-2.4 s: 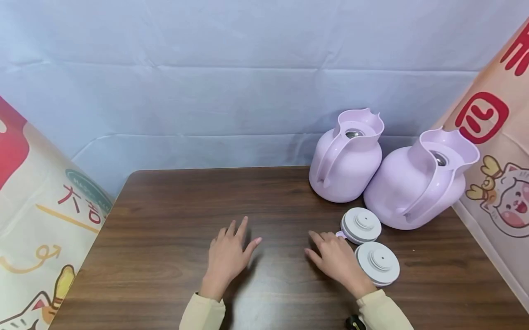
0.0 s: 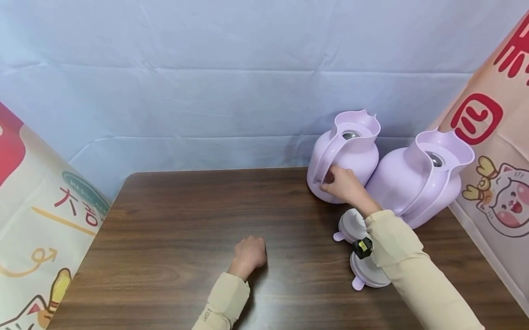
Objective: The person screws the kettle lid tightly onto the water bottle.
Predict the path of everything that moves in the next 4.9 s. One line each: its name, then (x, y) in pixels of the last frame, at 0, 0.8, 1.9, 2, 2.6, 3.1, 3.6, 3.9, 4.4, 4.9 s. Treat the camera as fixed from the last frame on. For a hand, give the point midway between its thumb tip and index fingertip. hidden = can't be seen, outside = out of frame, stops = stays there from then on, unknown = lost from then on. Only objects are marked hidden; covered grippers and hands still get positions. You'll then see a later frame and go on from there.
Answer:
lilac thermos jug: (343, 161) (342, 161) (323, 169) (320, 170) (298, 181) (284, 188) (278, 190) (275, 189) (270, 185) (269, 183)
left hand: (266, 252) (258, 252) (254, 237) (256, 235) (260, 229) (261, 218) (257, 214) (256, 214) (252, 210) (250, 210)
right hand: (329, 182) (327, 182) (328, 199) (327, 200) (311, 216) (301, 227) (293, 231) (287, 229) (281, 223) (278, 219)

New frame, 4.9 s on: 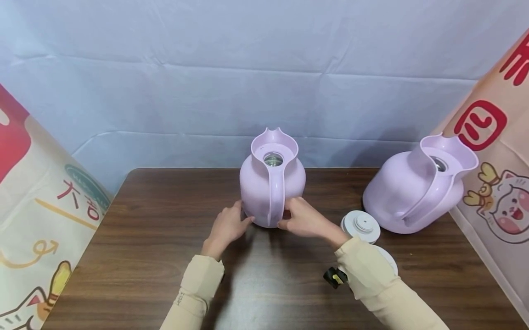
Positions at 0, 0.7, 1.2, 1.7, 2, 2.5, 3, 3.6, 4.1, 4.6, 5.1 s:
left hand: (253, 208) (261, 215) (270, 219) (278, 221) stops
right hand: (281, 218) (285, 220) (305, 218) (325, 217) (340, 215) (354, 216) (356, 216) (355, 220) stops

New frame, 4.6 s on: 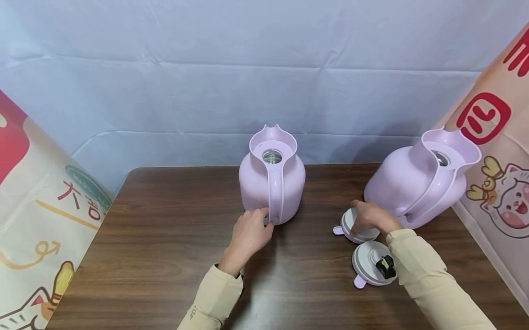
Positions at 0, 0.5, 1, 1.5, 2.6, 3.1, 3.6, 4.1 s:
lilac and white jug lid: (360, 225) (360, 225) (356, 222) (355, 215) (347, 178) (345, 167) (335, 156) (321, 139)
right hand: (359, 220) (359, 219) (356, 214) (355, 208) (351, 171) (352, 161) (345, 151) (333, 135)

